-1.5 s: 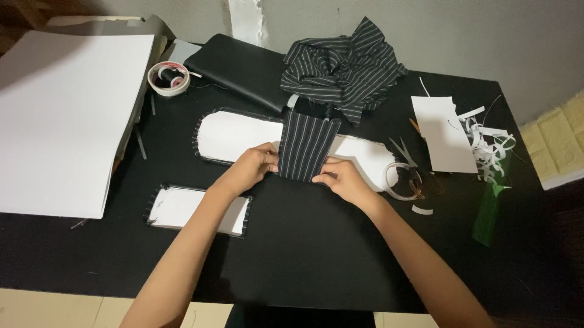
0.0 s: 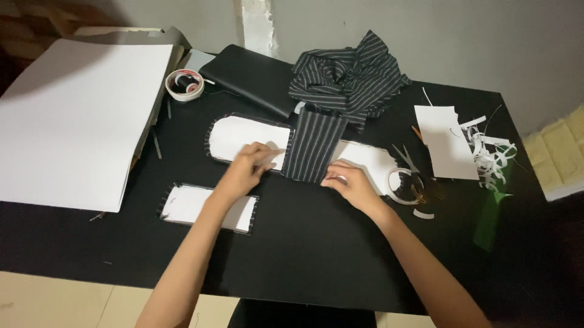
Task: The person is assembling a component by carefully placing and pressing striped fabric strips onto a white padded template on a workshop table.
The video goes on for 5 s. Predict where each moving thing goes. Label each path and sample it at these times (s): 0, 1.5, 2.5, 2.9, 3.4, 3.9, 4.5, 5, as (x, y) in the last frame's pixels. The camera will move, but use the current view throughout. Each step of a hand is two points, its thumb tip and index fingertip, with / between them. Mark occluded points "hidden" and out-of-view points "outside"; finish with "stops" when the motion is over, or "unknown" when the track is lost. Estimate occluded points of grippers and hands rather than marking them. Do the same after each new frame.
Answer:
rectangular pinstriped fabric panel: (313, 146) (268, 204) (260, 222) (276, 194) (287, 151) (290, 144) (293, 141) (291, 147)
long rounded white template with striped backing: (276, 149) (285, 157) (280, 158) (280, 158) (259, 149) (260, 141) (263, 145) (265, 142)
left hand: (270, 170)/(279, 155) (240, 160)/(217, 117) (224, 164)/(215, 138) (230, 167)/(226, 140) (245, 167)/(240, 136) (259, 163)/(236, 141) (252, 162)/(247, 159) (260, 167)/(251, 162)
right hand: (323, 182)/(323, 175) (372, 155)/(376, 136) (290, 218)/(285, 216) (299, 187)/(298, 187) (293, 173)/(295, 164) (283, 174)/(289, 164) (291, 169)/(296, 170) (282, 172)/(290, 186)

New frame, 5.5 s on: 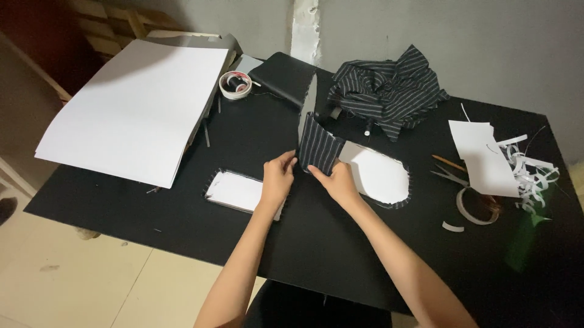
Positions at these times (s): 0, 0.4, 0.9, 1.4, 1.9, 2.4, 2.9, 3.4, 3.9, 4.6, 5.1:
rectangular pinstriped fabric panel: (319, 148) (323, 145) (322, 149) (321, 149) (322, 147) (328, 150) stops
long rounded white template with striped backing: (349, 159) (352, 156) (351, 157) (349, 156) (350, 156) (357, 158) (357, 156) (354, 153) (357, 151) stops
left hand: (294, 158)/(296, 151) (294, 157)/(296, 151) (300, 162)/(302, 153) (302, 161)/(301, 143) (301, 162)/(302, 145) (299, 167)/(306, 150) (298, 169)/(304, 158) (303, 169)/(310, 147) (313, 141)/(314, 125) (313, 137)/(318, 122) (311, 136)/(327, 104)
right hand: (312, 167)/(320, 174) (315, 170)/(321, 174) (307, 166)/(315, 163) (307, 162)/(314, 167) (307, 163)/(317, 167) (310, 166)/(319, 159) (310, 167)/(318, 164) stops

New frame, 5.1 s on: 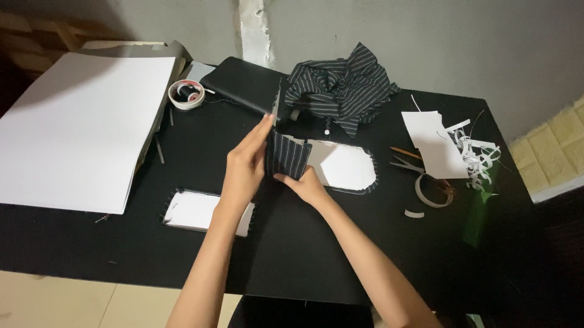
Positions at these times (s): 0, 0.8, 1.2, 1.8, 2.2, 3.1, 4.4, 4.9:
rectangular pinstriped fabric panel: (289, 157) (301, 163) (318, 166) (353, 173) (354, 179) (333, 144) (352, 159) (360, 158)
long rounded white template with striped backing: (315, 158) (327, 170) (347, 175) (382, 192) (385, 195) (358, 173) (328, 182) (329, 190)
left hand: (265, 144)/(275, 111) (279, 140)/(285, 128) (306, 140)/(314, 131) (359, 155)/(362, 146) (357, 157)/(359, 148) (319, 106)/(318, 97) (320, 203)/(324, 197) (325, 211)/(342, 214)
right hand: (274, 175)/(279, 171) (355, 156)/(334, 153) (324, 190)/(321, 175) (356, 189)/(351, 184) (349, 199)/(345, 185) (340, 184)/(344, 177) (361, 175)/(360, 176) (388, 187)/(380, 189)

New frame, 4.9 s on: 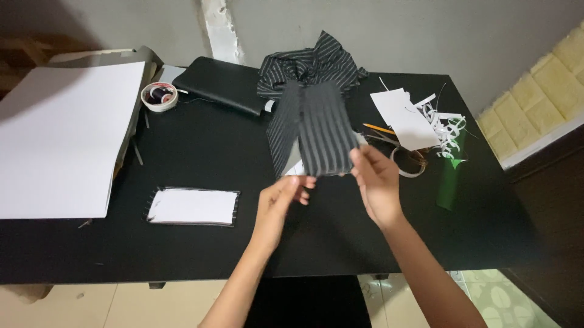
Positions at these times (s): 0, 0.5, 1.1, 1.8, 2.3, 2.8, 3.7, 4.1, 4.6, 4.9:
rectangular pinstriped fabric panel: (327, 129) (256, 154) (238, 201) (253, 179) (241, 201) (237, 218) (251, 187) (255, 188) (290, 176) (297, 173)
small strip of tape: hidden hidden hidden hidden (326, 201) (332, 206) (354, 206) (389, 194) (432, 157) (450, 142)
left hand: (296, 177)/(314, 182) (299, 187)/(304, 185) (312, 205)/(310, 213) (294, 202)/(303, 206) (313, 215)/(305, 231) (319, 216)/(311, 212) (295, 206)/(301, 219) (300, 211)/(288, 249) (320, 201)/(306, 227) (330, 198)/(320, 219)
right hand: (355, 152)/(348, 156) (324, 199)/(328, 197) (320, 202)/(321, 206) (417, 156)/(417, 155) (324, 214)/(330, 213) (335, 213)/(338, 216) (363, 212)/(370, 234) (384, 202)/(378, 215) (484, 144)/(481, 156) (485, 116)/(473, 144)

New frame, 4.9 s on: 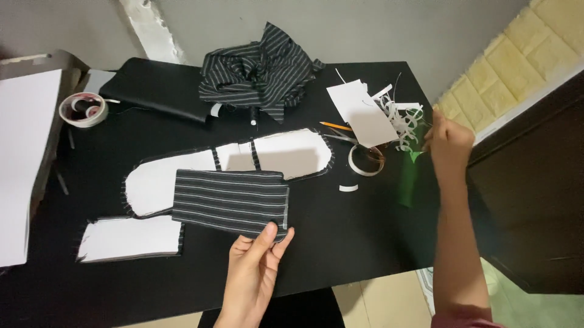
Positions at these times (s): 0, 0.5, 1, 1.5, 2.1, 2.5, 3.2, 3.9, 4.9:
rectangular pinstriped fabric panel: (231, 202) (232, 204) (228, 205) (204, 217) (191, 229) (195, 218) (209, 214) (245, 198) (247, 182)
small strip of tape: (402, 143) (426, 117) hidden hidden hidden hidden hidden hidden hidden
left hand: (271, 226)/(260, 253) (268, 224)/(267, 245) (267, 225)/(274, 230) (275, 230)/(273, 237) (282, 232)/(277, 233) (275, 229)/(271, 236) (287, 231)/(266, 260) (285, 237)/(279, 242) (277, 228)/(279, 225)
right hand: (435, 113)/(426, 143) (423, 124)/(441, 142) (435, 118)/(433, 112) (285, 229)/(288, 233) (291, 225)/(290, 223) (304, 213)/(303, 212) (301, 225)/(301, 225) (442, 133)/(429, 151) (419, 128)/(421, 150)

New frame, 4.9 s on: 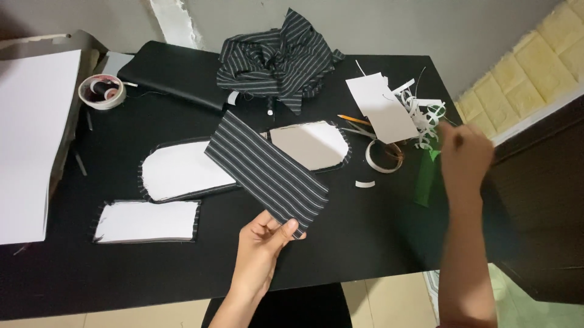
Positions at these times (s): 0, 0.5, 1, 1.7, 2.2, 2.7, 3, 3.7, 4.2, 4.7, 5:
rectangular pinstriped fabric panel: (266, 173) (274, 179) (286, 177) (307, 167) (274, 237) (281, 197) (286, 167) (279, 150) (283, 159) (296, 152) (299, 149)
long rounded white template with striped backing: (228, 162) (228, 162) (228, 162) (228, 162) (241, 157) (237, 167) (235, 160) (232, 152) (230, 150) (237, 149) (245, 148)
left hand: (295, 221)/(297, 218) (297, 227)/(301, 220) (309, 228)/(307, 225) (277, 221)/(270, 200) (219, 187)/(229, 178) (240, 179)/(237, 180) (238, 189)/(239, 185) (238, 184)/(223, 142) (229, 180)/(195, 143) (230, 153)/(242, 155) (243, 158)/(244, 159)
right hand: (443, 126)/(445, 149) (434, 135)/(433, 111) (347, 204)/(333, 183) (311, 202)/(307, 190) (274, 219)/(271, 213) (272, 193)/(273, 191) (284, 185)/(286, 188) (287, 175)/(288, 176) (288, 178)/(287, 180) (297, 178)/(295, 180) (295, 174)/(292, 179)

